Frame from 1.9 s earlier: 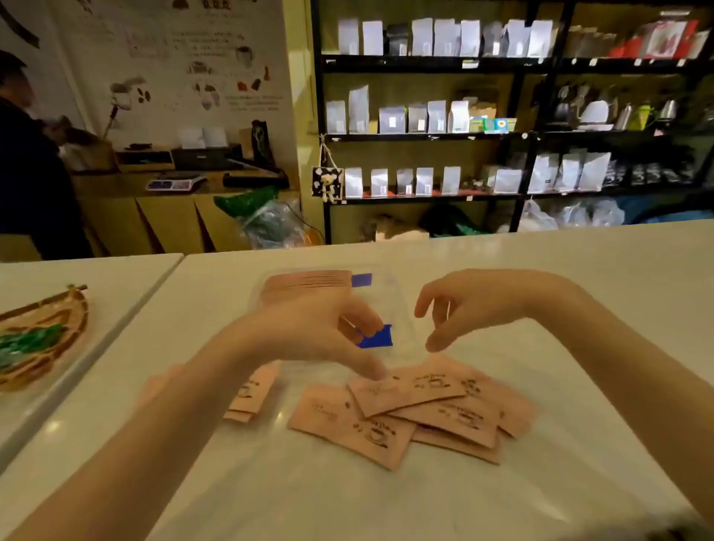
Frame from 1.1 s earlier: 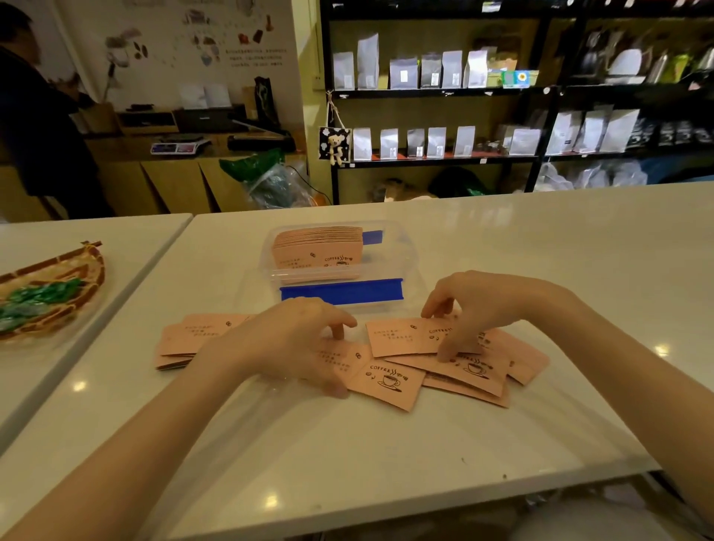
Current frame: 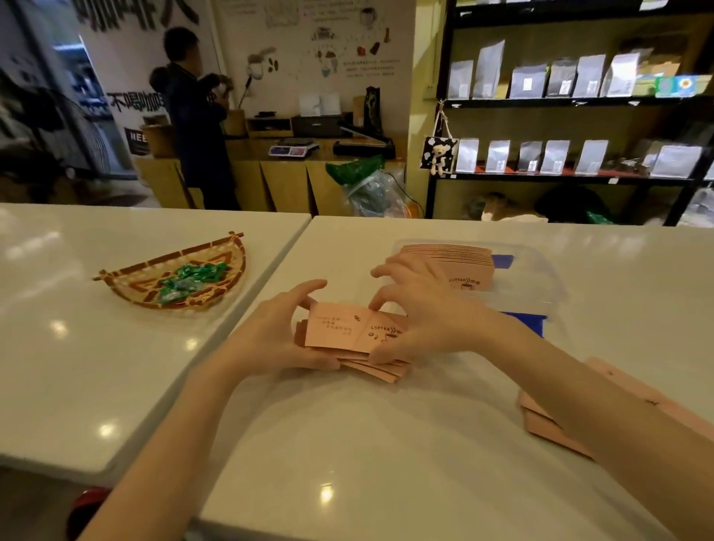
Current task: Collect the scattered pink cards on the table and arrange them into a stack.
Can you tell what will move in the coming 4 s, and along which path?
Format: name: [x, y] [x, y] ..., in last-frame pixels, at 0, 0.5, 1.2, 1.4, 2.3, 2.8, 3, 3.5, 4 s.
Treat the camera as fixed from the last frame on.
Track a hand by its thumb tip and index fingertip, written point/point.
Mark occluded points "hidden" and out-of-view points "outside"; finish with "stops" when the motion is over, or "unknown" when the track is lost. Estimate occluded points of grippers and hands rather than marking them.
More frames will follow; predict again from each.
pink card with coffee cup print: [538, 403] [538, 403] [538, 403] [562, 410] [497, 338] [365, 316] [345, 329] hidden hidden
pink card with logo and text: [638, 389] [638, 389] [638, 389] [644, 405] [608, 293] [402, 284] [368, 294] [353, 329] [333, 325]
left hand: [344, 360]/[332, 277] [358, 363]/[347, 299] [597, 428]/[608, 358] [592, 440]/[599, 375] [528, 372]/[536, 304] [384, 342]/[368, 282] [348, 351]/[341, 299] [353, 357]/[329, 293] [514, 374]/[516, 297]
right hand: [365, 353]/[361, 307] [414, 356]/[403, 302] [646, 397]/[636, 355] [687, 458]/[662, 384] [670, 350]/[656, 283] [446, 325]/[428, 273] [399, 329]/[391, 281] [385, 355]/[375, 311] [478, 355]/[464, 298]

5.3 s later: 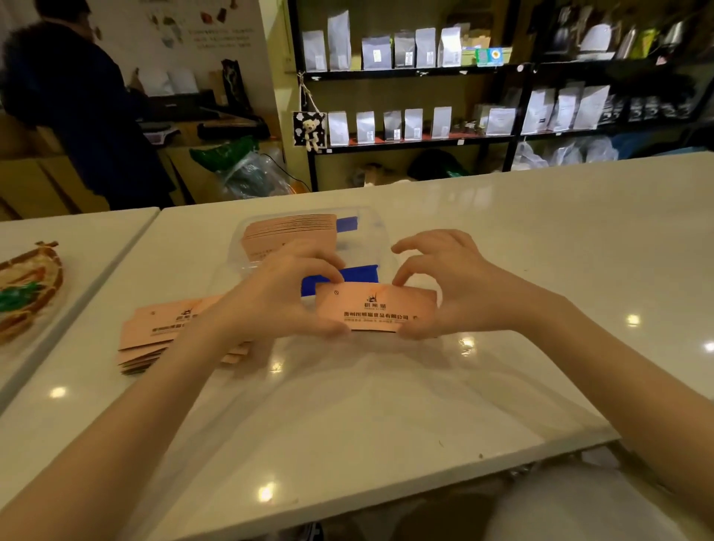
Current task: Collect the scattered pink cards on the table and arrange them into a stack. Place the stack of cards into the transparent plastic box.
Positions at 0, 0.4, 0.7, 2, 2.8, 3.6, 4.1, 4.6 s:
pink card with logo and text: [375, 308] [255, 287] [189, 309] [204, 336] hidden hidden hidden hidden
stack of pink cards: [173, 339] [173, 339] [173, 339] [201, 342] [311, 312] [320, 318] stops
left hand: [352, 328]/[358, 279] [225, 315]/[229, 261] [148, 334]/[164, 291] [168, 341]/[175, 295] [291, 333]/[279, 290] [301, 342]/[298, 296] [314, 336]/[311, 289] [319, 332]/[318, 285]
right hand: [392, 330]/[380, 284] [267, 309]/[260, 266] [196, 320]/[202, 284] [209, 331]/[229, 311] [322, 333]/[311, 295] [357, 336]/[347, 294] [349, 337]/[343, 295] [350, 327]/[345, 276]

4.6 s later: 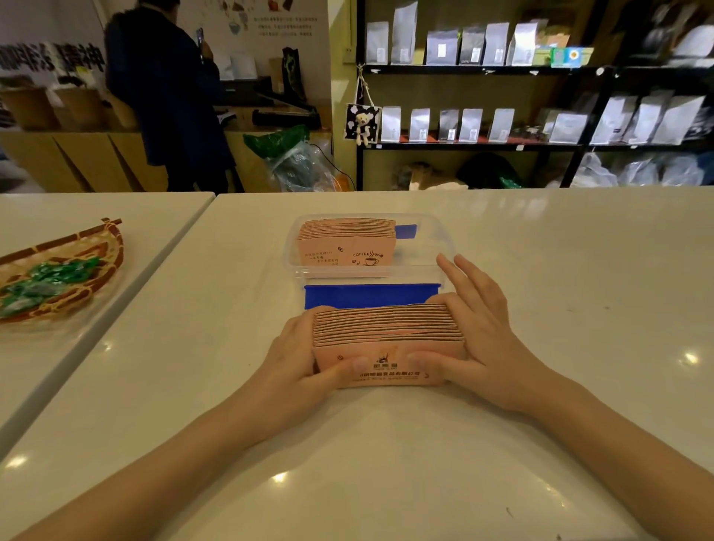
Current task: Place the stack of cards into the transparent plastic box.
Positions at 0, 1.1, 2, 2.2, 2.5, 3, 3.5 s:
stack of pink cards: [387, 344] [363, 225] [350, 255] stops
left hand: [380, 359]/[382, 306] [325, 242]/[327, 191] [323, 266]/[324, 242] [321, 267]/[321, 244] [320, 266]/[320, 242] [319, 259]/[319, 231] [320, 261]/[319, 234]
right hand: [415, 359]/[406, 294] [402, 249]/[405, 205] [372, 261]/[375, 242] [372, 261]/[374, 242] [374, 262]/[374, 240] [376, 259]/[376, 234] [382, 251]/[388, 238]

